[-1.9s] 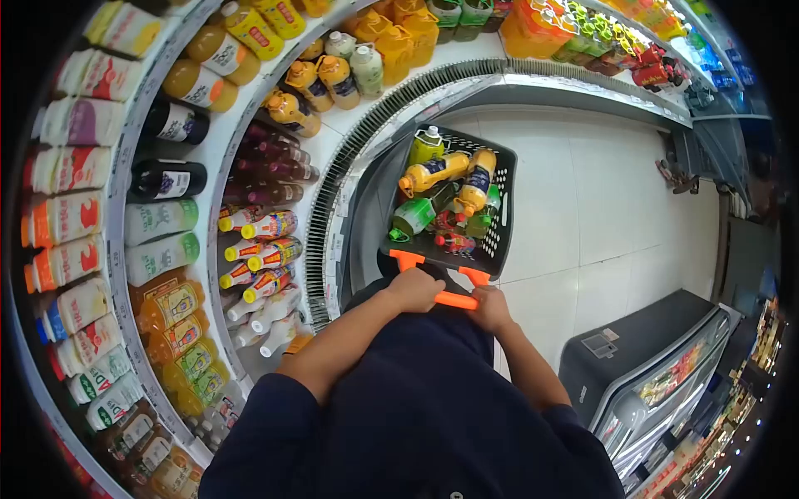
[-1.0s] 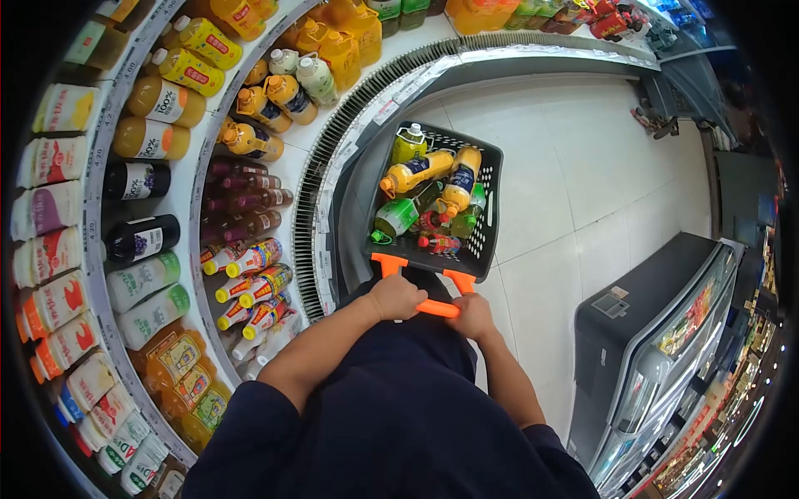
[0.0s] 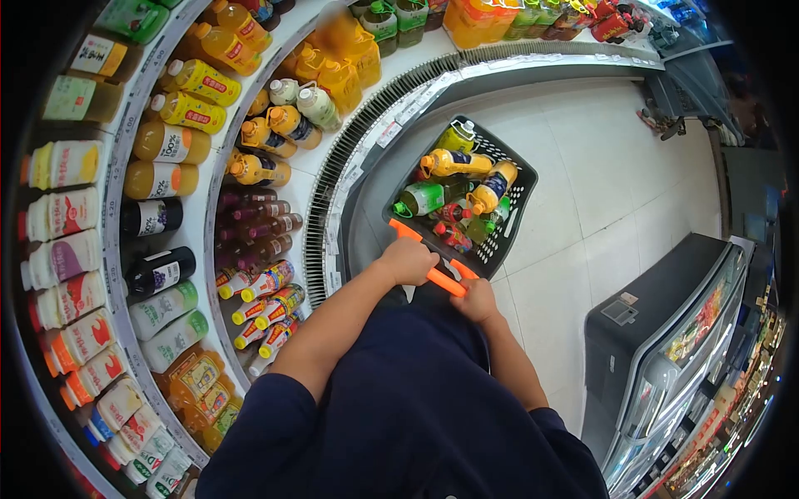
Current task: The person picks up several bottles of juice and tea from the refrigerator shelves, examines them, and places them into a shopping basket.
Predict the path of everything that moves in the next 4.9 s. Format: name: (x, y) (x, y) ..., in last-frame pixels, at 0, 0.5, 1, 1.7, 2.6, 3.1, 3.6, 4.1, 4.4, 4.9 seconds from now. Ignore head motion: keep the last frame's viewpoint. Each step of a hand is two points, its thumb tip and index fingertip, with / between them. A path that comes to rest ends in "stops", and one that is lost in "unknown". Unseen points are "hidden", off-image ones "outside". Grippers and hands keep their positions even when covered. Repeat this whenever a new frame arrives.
orange juice bottle with navy label: (457, 162) (457, 162) (462, 159) (468, 161) (393, 187) (317, 189) (282, 188) stops
left hand: (425, 273)/(422, 265) (443, 267)/(435, 255) (432, 161)/(432, 153) (455, 171)/(457, 165) (391, 182)/(379, 183) (311, 195)/(291, 196) (273, 182)/(259, 182) (267, 184)/(260, 169) (260, 185)/(246, 188) (268, 183)/(260, 179)
right hand: (454, 295)/(461, 293) (450, 290)/(464, 288) (466, 202)/(468, 208) (468, 154)/(459, 157) (395, 186)/(394, 185) (317, 178)/(301, 191) (284, 175)/(280, 181) (279, 173)/(269, 183) (268, 178)/(292, 181) (272, 186)/(283, 180)

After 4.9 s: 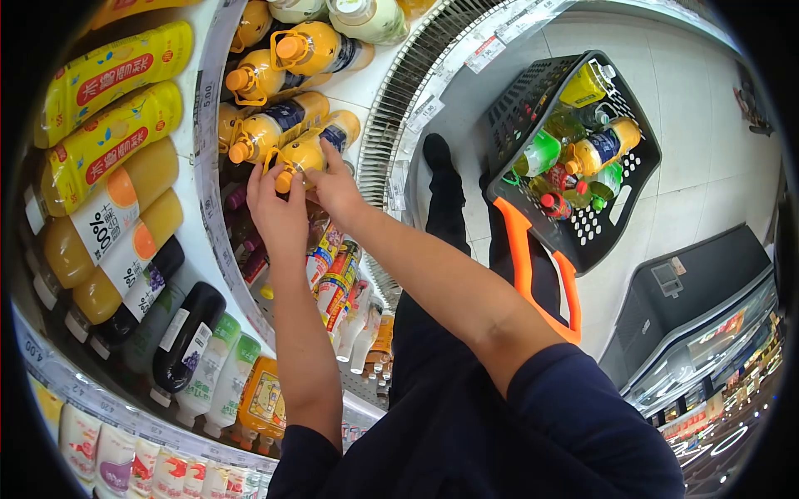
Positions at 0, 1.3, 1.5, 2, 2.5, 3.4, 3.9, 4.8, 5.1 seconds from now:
orange juice bottle with navy label: (602, 147) (605, 139) (601, 139) (606, 158) (564, 165) (320, 105) (326, 97) stops
left hand: (298, 176)/(282, 166) (506, 188)/(499, 164) (568, 210)/(569, 188) (616, 201)/(601, 167) (576, 255)/(559, 239) (297, 122)/(277, 124) (299, 113)/(286, 100) (547, 344)/(541, 318) (554, 345)/(541, 316)
right hand: (304, 170)/(320, 143) (586, 141)/(614, 164) (585, 140)/(612, 168) (617, 174)/(602, 168) (594, 204)/(571, 191) (323, 108)/(320, 131) (316, 144)/(328, 118) (571, 316)/(571, 306) (561, 343)/(572, 331)

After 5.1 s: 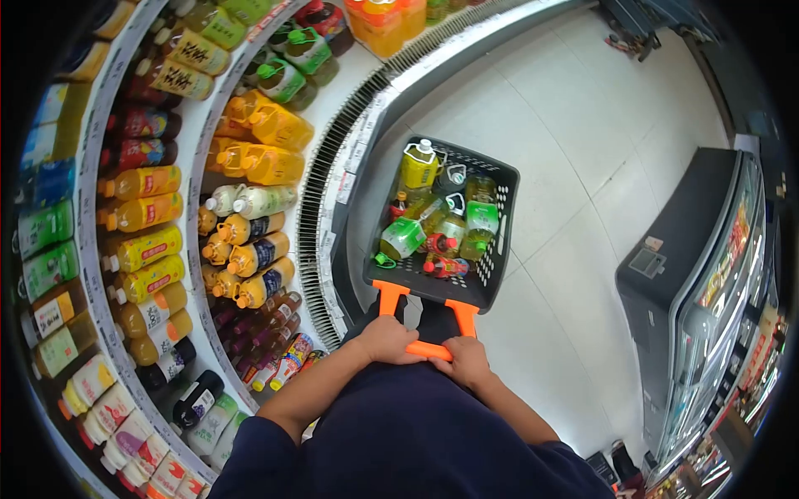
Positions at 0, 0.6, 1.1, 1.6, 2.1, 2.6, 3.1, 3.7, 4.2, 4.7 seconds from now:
black shopping basket with orange handle: (444, 222) (448, 222) (452, 208) (476, 168) (494, 139) stops
large green tea bottle with green cap: (407, 232) (407, 232) (407, 232) (407, 232) (407, 232) (407, 232) (407, 232) (445, 156) (446, 154) (472, 136)
left hand: (422, 362)/(404, 344) (428, 345)/(406, 328) (430, 326)/(410, 306) (459, 268)/(436, 246) (481, 223)/(459, 199) (477, 208)/(455, 197) (468, 158)/(458, 157) (442, 160)/(437, 161) (436, 151)/(435, 151) (489, 134)/(487, 130)
right hand: (432, 359)/(446, 348) (439, 347)/(456, 340) (441, 327)/(457, 321) (466, 270)/(483, 268) (486, 227)/(500, 219) (485, 225)/(502, 225) (500, 210)/(504, 218) (508, 200)/(510, 199) (481, 159)/(481, 168) (495, 138)/(486, 152)

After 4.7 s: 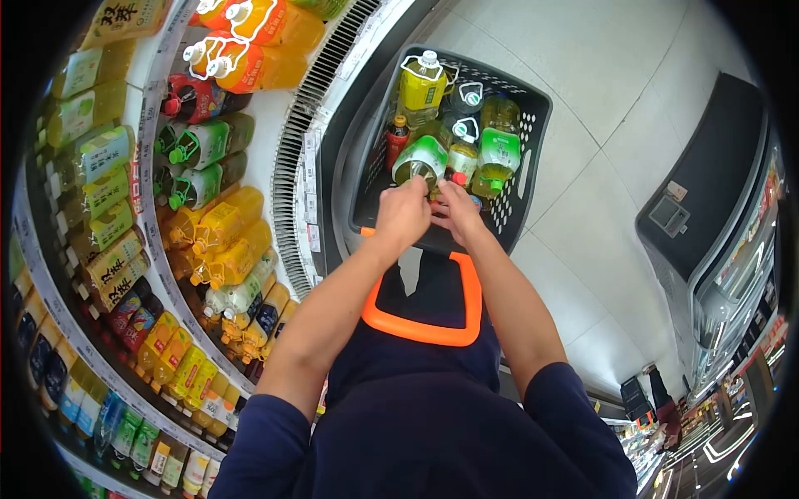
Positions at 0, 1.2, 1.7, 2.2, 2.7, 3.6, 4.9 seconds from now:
large green tea bottle with green cap: (422, 158) (262, 215) (231, 208) (228, 206) (217, 190) (223, 186) (229, 191)
left hand: (423, 197)/(421, 192) (281, 314)/(270, 305) (200, 245)/(201, 242) (175, 231)/(186, 224) (185, 220)/(195, 218) (192, 207)/(198, 212) (342, 225)/(338, 215)
right hand: (441, 179)/(439, 186) (270, 204)/(267, 202) (231, 179)/(251, 193) (249, 196)/(251, 202) (194, 207)/(223, 197) (203, 200)/(223, 198) (494, 170)/(501, 185)

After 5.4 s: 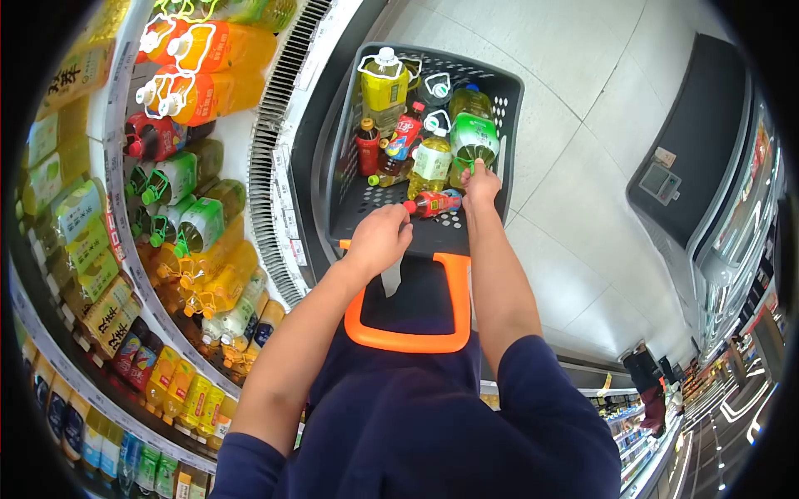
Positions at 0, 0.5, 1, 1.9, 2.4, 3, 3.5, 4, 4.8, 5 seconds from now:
large green tea bottle with green cap: (473, 137) (464, 148) (258, 201) (195, 182) (197, 184) (203, 180) stops
small iced tea bottle with red label: (434, 203) (434, 203) (434, 203) (434, 203) (434, 203) (434, 203) (441, 201) (438, 209) (447, 226) (456, 229)
left hand: (409, 227)/(403, 221) (436, 201)/(429, 140) (269, 241)/(227, 190) (201, 201)/(177, 191) (180, 205)/(169, 196) (241, 239)/(231, 225) (374, 283)/(372, 270) (372, 284)/(368, 270) (407, 352)/(379, 328) (411, 356)/(383, 329)
right hand: (476, 157)/(469, 161) (488, 170)/(504, 147) (231, 250)/(221, 239) (182, 201)/(169, 200) (205, 188)/(189, 167) (314, 236)/(308, 229) (416, 210)/(409, 201) (429, 222)/(427, 211) (437, 250)/(430, 229) (446, 253)/(445, 233)

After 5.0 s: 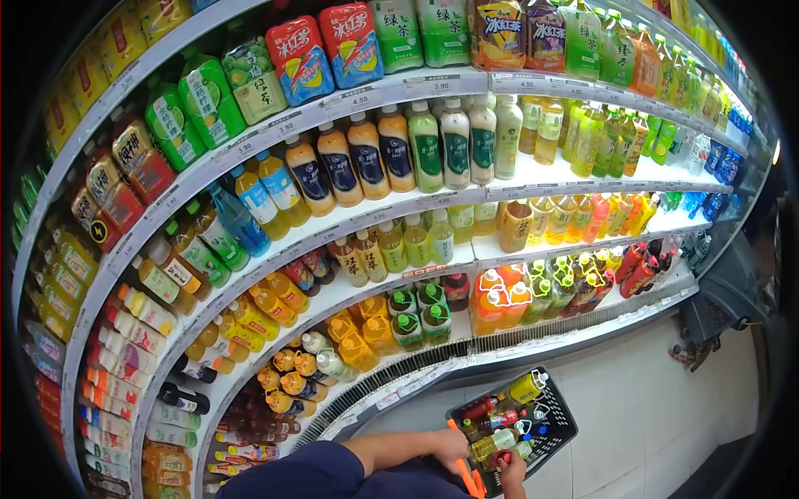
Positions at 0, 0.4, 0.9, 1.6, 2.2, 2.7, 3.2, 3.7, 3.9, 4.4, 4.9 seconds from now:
black shopping basket with orange handle: (514, 424) (515, 427) (516, 426) (537, 420) (545, 419) (549, 416) (550, 414) (551, 409) (549, 411) stops
small iced tea bottle with red label: (502, 462) (510, 468) (518, 472) (554, 471) (569, 473) (580, 467) (565, 460) (561, 453) (571, 446) (585, 447) (511, 438)
left hand: (459, 475)/(455, 456) (465, 472)/(460, 453) (470, 476)/(467, 469) (494, 461)/(492, 455) (504, 452)/(508, 447) (510, 449)/(513, 445) (518, 445)/(521, 441) (520, 442)/(524, 438) (517, 447)/(519, 441) (553, 466)/(557, 435) (504, 463)/(508, 440)
right hand: (497, 461)/(506, 453) (510, 468)/(519, 461) (518, 472)/(528, 465) (549, 469)/(557, 462) (561, 467)/(570, 460) (570, 464)/(579, 458) (567, 458)/(574, 450) (566, 450)/(572, 441) (576, 442)/(582, 434) (613, 425)/(610, 414) (543, 394)/(539, 381)

